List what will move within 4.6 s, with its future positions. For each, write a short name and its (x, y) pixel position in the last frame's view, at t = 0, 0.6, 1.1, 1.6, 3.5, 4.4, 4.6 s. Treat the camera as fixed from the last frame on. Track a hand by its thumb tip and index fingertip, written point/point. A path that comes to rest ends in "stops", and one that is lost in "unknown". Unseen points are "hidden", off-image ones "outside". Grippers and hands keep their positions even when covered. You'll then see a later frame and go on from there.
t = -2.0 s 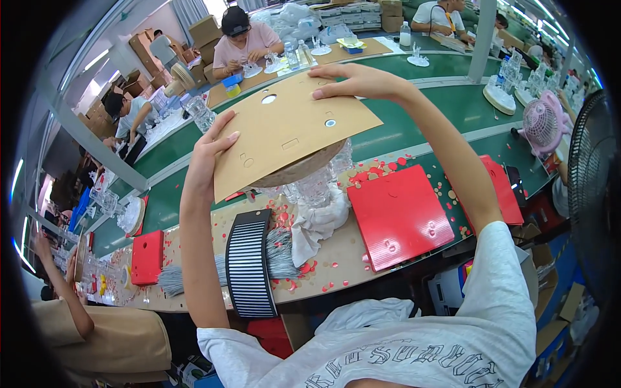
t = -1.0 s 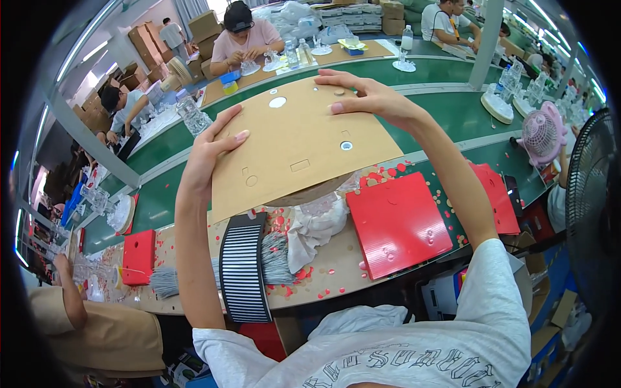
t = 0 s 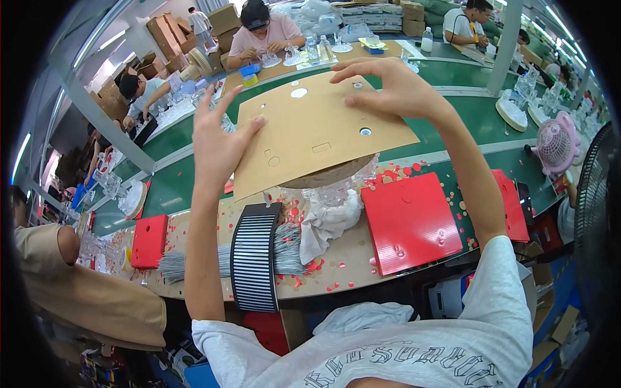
brown cardboard sheet with holes: (315, 125) (318, 123) (321, 128) (310, 134) (355, 110) (330, 105) (324, 108)
clear plastic castle with round base: (333, 185) (332, 182) (325, 197) (280, 206) (328, 184) (350, 166) (345, 173)
left hand: (252, 115)/(236, 92) (291, 180)/(288, 121) (276, 142)/(293, 110) (270, 126)/(277, 118) (334, 117)/(318, 117) (359, 146)/(340, 108) (351, 159)/(344, 119)
right hand: (351, 99)/(341, 83) (379, 144)/(358, 113) (386, 122)/(380, 115) (346, 218)/(330, 209) (304, 249)/(311, 248) (523, 1)/outside (434, 3)/outside

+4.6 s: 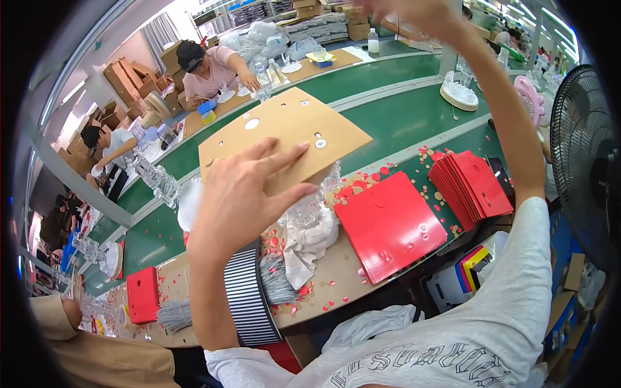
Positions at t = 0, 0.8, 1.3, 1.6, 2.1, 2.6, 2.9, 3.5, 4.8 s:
brown cardboard sheet with holes: (276, 139) (284, 131) (283, 132) (279, 133) (281, 133) (280, 131) (283, 130) (288, 127) (264, 145)
clear plastic castle with round base: (308, 203) (316, 200) (323, 196) (323, 196) (324, 196) (322, 195) (322, 196) (329, 192) (300, 204)
silver twist tie: (440, 33) (415, 78) (452, 74) (420, 81) (418, 82) (419, 86) (425, 92) hidden hidden
left hand: (312, 185)/(298, 145) (313, 191)/(314, 144) (311, 189)/(316, 144) (309, 190)/(313, 144) (313, 192)/(317, 145) (313, 191)/(316, 144) (312, 191)/(316, 144) (318, 189)/(322, 142) (314, 136)/(301, 135)
right hand: (369, 2)/outside (362, 123)/(337, 129) (364, 126)/(332, 138) (359, 126)/(336, 134) (358, 130)/(340, 133) (356, 136)/(339, 134) (355, 138)/(342, 137) (359, 138)/(346, 136) (338, 166)/(332, 133)

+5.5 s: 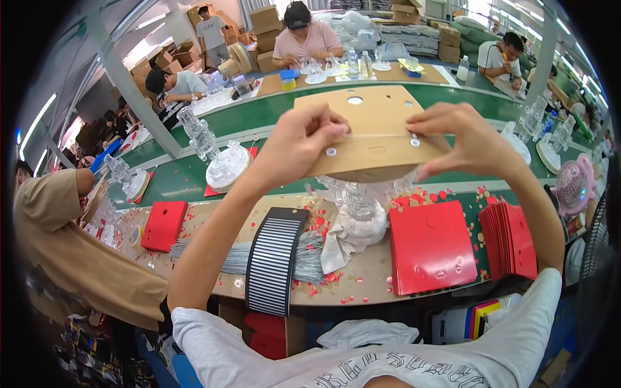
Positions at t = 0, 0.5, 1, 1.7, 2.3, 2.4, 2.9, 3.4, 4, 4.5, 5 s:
brown cardboard sheet with holes: (364, 126) (358, 130) (360, 144) (362, 137) (365, 134) (365, 133) (366, 132) (372, 132) (376, 128) stops
silver twist tie: (380, 135) (351, 131) (355, 145) (367, 150) (421, 138) (430, 136) (474, 128) (474, 132) (445, 136) (451, 135) (454, 142)
left hand: (341, 130)/(326, 137) (312, 138)/(307, 130) (340, 188)/(324, 162) (347, 176)/(330, 154) (352, 175)/(331, 153) (352, 175)/(328, 150) (361, 175)/(328, 133) (365, 172)/(333, 110) (339, 147)/(338, 128) (335, 131)/(333, 134) (335, 118)/(332, 121)
right hand: (420, 168)/(410, 125) (365, 130)/(350, 122) (367, 146)/(343, 144) (375, 149)/(358, 152) (369, 150)/(358, 148) (370, 151)/(362, 148) (379, 150)/(370, 148) (385, 145)/(378, 139) (378, 180)/(372, 148) (381, 179)/(369, 144) (384, 190)/(356, 150)

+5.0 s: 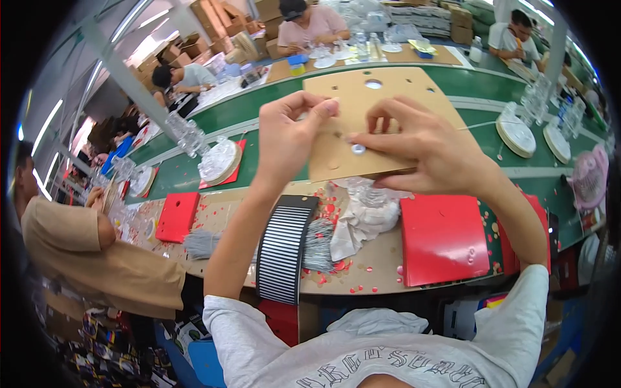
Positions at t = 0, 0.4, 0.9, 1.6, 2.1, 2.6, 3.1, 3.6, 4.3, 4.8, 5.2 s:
brown cardboard sheet with holes: (380, 116) (373, 122) (392, 129) (381, 135) (386, 141) (386, 148) (384, 146) (386, 148) stops
clear plastic castle with round base: (364, 185) (377, 189) (397, 190) (390, 198) hidden hidden hidden hidden hidden hidden hidden
silver twist tie: (464, 128) (443, 128) (451, 114) (453, 133) (457, 144) (457, 154) (455, 152) (458, 153) (461, 153) (462, 147) (476, 104)
left hand: (335, 105)/(334, 109) (323, 111)/(321, 94) (401, 141)/(402, 111) (410, 132)/(390, 85) (413, 136)/(399, 94) (415, 146)/(400, 97) (412, 146)/(399, 98) (412, 144)/(402, 101) (414, 153)/(396, 78) (405, 103)/(393, 86) (398, 93)/(392, 94)
right hand: (390, 180)/(357, 139) (466, 135)/(475, 143) (492, 22)/(479, 12) (442, 91)/(424, 90) (426, 94)/(412, 92) (437, 99)/(420, 100) (432, 100)/(415, 102) (430, 105)/(420, 104) (435, 104)/(425, 100) (432, 105)/(424, 102) (414, 148)/(408, 133)

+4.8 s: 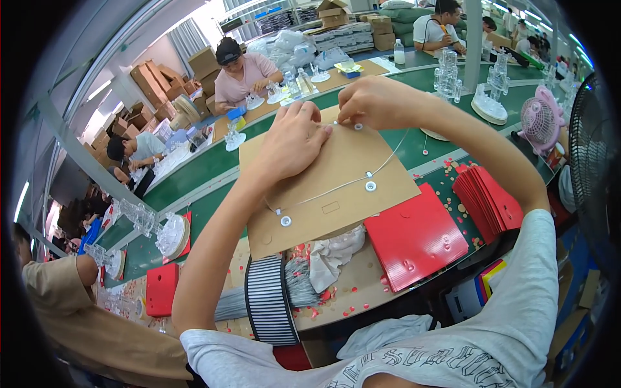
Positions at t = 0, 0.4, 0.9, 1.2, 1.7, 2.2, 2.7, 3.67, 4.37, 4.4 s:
brown cardboard sheet with holes: (322, 175) (322, 177) (318, 172) (322, 171) (322, 168) (336, 176) (335, 178) (328, 182) (327, 176) (326, 174)
silver twist tie: (396, 151) (398, 105) (346, 116) (374, 116) (365, 114) (407, 162) (408, 157) (401, 165) (396, 156) (394, 155)
left hand: (328, 132)/(314, 118) (321, 124)/(316, 126) (265, 141)/(263, 149) (260, 138)/(258, 146) (257, 161)/(234, 151) (267, 158)/(250, 136) (266, 159)/(249, 137) (260, 163)/(248, 141) (259, 157)/(249, 135) (258, 158)/(249, 135)
right hand: (355, 124)/(346, 123) (346, 172)/(337, 160) (339, 156)/(336, 151) (287, 139)/(280, 135) (281, 142)/(267, 142) (301, 134)/(280, 148) (313, 132)/(282, 150) (298, 147)/(288, 154) (282, 148)/(275, 151) (280, 149)/(274, 151)

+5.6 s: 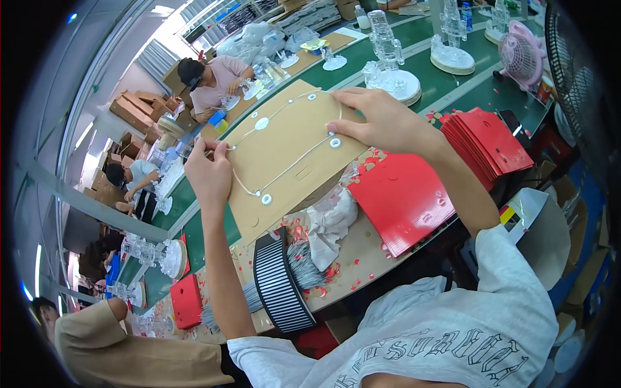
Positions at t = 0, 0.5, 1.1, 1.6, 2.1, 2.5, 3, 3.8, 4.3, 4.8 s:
brown cardboard sheet with holes: (284, 150) (274, 152) (280, 149) (279, 144) (278, 148) (276, 145) (270, 148) (275, 156) (269, 154) (278, 159)
clear plastic castle with round base: (323, 195) (322, 193) (322, 192) (317, 191) (319, 192) (317, 188) (315, 189) (316, 196) (317, 193) (317, 206)
silver twist tie: (340, 109) (319, 111) (325, 112) (308, 102) (307, 105) (301, 108) (300, 112) (308, 115) (272, 182) (293, 175)
left hand: (220, 145)/(219, 151) (200, 147)/(202, 153) (211, 139)/(215, 149) (212, 133)/(216, 143) (214, 135)/(218, 145) (213, 132)/(217, 143) (208, 135)/(214, 146) (212, 131)/(221, 144) (211, 141)/(208, 138) (238, 142)/(235, 138)
right hand: (331, 124)/(337, 94) (315, 124)/(314, 97) (324, 126)/(319, 101) (323, 118)/(315, 101) (331, 115)/(317, 106) (324, 115)/(308, 107) (330, 123)/(320, 119) (246, 136)/(234, 120) (247, 131)/(263, 116) (252, 117)/(241, 117)

